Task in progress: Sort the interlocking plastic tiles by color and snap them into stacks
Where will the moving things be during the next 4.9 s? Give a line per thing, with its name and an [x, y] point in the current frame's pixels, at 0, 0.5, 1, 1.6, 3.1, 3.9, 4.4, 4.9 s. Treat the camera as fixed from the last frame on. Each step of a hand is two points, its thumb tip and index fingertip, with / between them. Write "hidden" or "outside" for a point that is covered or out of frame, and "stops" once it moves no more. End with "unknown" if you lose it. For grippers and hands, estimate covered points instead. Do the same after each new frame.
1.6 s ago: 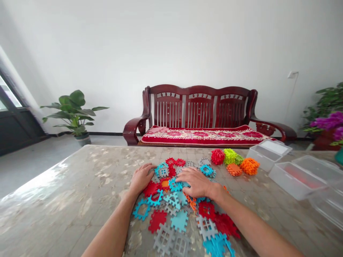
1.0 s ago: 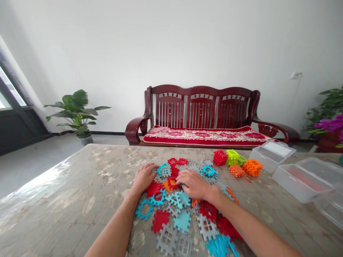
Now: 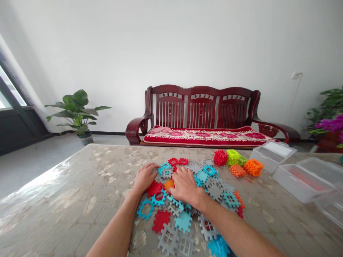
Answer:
solid orange square tile: [169, 185] [168, 184] [169, 174] [198, 171] [236, 168] stops
orange triangle tile: [200, 199] [200, 199] [200, 199] [200, 199] [200, 199] [200, 199] [201, 193] [214, 175]
right hand: [170, 188]/[173, 179] [168, 190]/[172, 178] [172, 174]/[169, 171] [200, 171]/[196, 166] [235, 171]/[243, 163] [218, 184]/[209, 180] [203, 194]/[199, 192] [217, 175]/[214, 170]

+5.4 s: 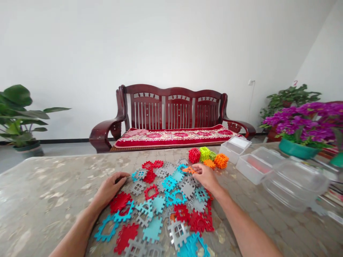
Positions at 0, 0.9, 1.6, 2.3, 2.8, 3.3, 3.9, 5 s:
orange triangle tile: [190, 170] [211, 163] [188, 175] [188, 175] [188, 175] [188, 175] [187, 172] [207, 178]
right hand: [195, 175]/[192, 166] [213, 165]/[214, 160] [209, 165]/[213, 159] [217, 160]/[223, 152] [225, 159]/[231, 152] [195, 172]/[191, 165] [195, 173]/[191, 168] [208, 190]/[202, 180]

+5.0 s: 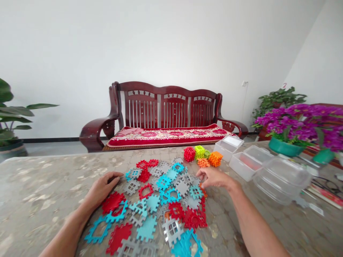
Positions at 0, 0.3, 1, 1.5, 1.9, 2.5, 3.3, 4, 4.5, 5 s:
orange triangle tile: [202, 176] [201, 185] [202, 184] [205, 184] [196, 179] [195, 178] [205, 163] stops
orange triangle tile: [203, 191] [202, 190] [200, 186] [205, 185] [196, 179] [195, 178] [205, 163] hidden hidden hidden
right hand: [202, 188]/[196, 178] [204, 193]/[200, 184] [206, 188]/[200, 182] [209, 188]/[208, 183] [198, 181]/[197, 178] [201, 180]/[201, 182] [209, 163]/[208, 164] [176, 185]/[175, 171] outside/[162, 218] [175, 193]/[171, 193]

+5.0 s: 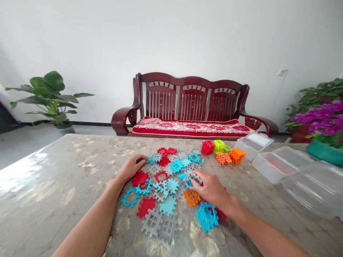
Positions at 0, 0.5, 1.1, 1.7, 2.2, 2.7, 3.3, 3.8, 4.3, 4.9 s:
orange square frame tile: [192, 196] [192, 197] [200, 175] [216, 169] [216, 163] [238, 151] stops
right hand: [194, 180]/[190, 180] [187, 191]/[186, 185] [202, 170]/[198, 172] [215, 171]/[214, 164] [217, 166]/[218, 157] [240, 150]/[246, 144] [219, 228]/[210, 182] [194, 199]/[195, 178] [196, 165]/[196, 158] [202, 160]/[198, 157]

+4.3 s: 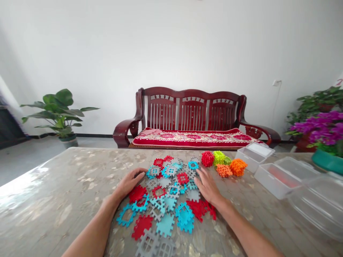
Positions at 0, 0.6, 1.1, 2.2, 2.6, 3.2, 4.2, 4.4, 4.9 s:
gray square frame tile: hidden hidden hidden hidden hidden [202, 174] [203, 179] [203, 180] [204, 185]
right hand: [196, 178]/[196, 171] [201, 173]/[197, 170] [199, 175]/[195, 172] [177, 202]/[171, 193] [182, 195]/[176, 193] [206, 180]/[204, 177] [213, 179]/[207, 168] [210, 180]/[205, 172] [205, 185]/[202, 183]

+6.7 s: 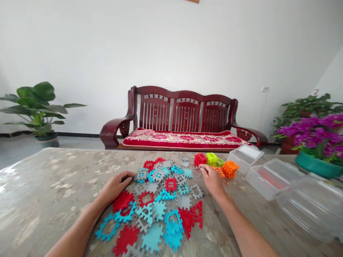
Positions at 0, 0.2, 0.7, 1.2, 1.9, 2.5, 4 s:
small gray tile: [198, 169] [201, 177] [201, 177] [188, 173] [200, 176] [201, 177] [198, 180]
right hand: [202, 169]/[198, 167] [206, 173]/[203, 168] [202, 180]/[200, 179] [190, 175]/[184, 171] [201, 180]/[200, 172] [203, 180]/[200, 171] [150, 252]/[142, 243]

